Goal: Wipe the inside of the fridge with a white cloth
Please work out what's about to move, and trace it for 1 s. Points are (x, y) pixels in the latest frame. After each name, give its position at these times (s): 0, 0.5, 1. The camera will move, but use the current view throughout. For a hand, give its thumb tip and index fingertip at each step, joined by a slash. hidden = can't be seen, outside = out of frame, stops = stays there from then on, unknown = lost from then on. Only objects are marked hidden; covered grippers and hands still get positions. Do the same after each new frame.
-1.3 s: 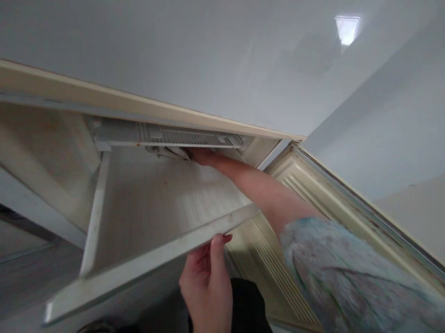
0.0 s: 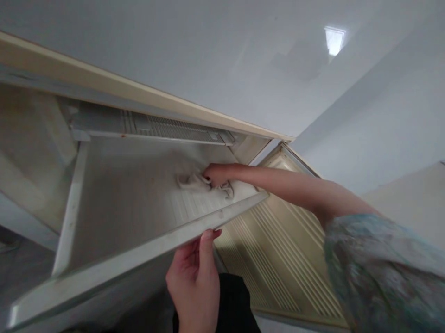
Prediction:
white cloth: (200, 182) (207, 167) hidden
right hand: (212, 187)/(208, 183) (200, 157)/(199, 158) unknown

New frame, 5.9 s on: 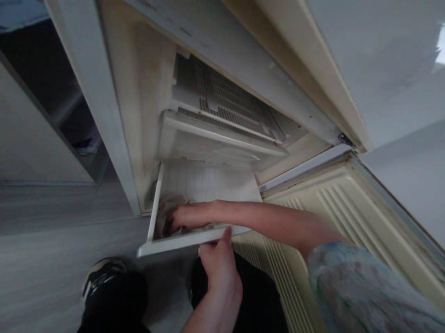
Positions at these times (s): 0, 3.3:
white cloth: (169, 213) (222, 173)
right hand: (180, 225)/(179, 234) (230, 179)/(228, 177)

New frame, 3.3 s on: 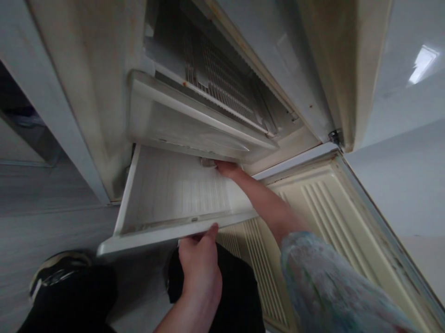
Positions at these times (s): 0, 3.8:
white cloth: (209, 163) (224, 195)
left hand: (215, 224)/(207, 216) (224, 220)/(213, 217)
right hand: (217, 169)/(214, 168) (232, 206)/(230, 208)

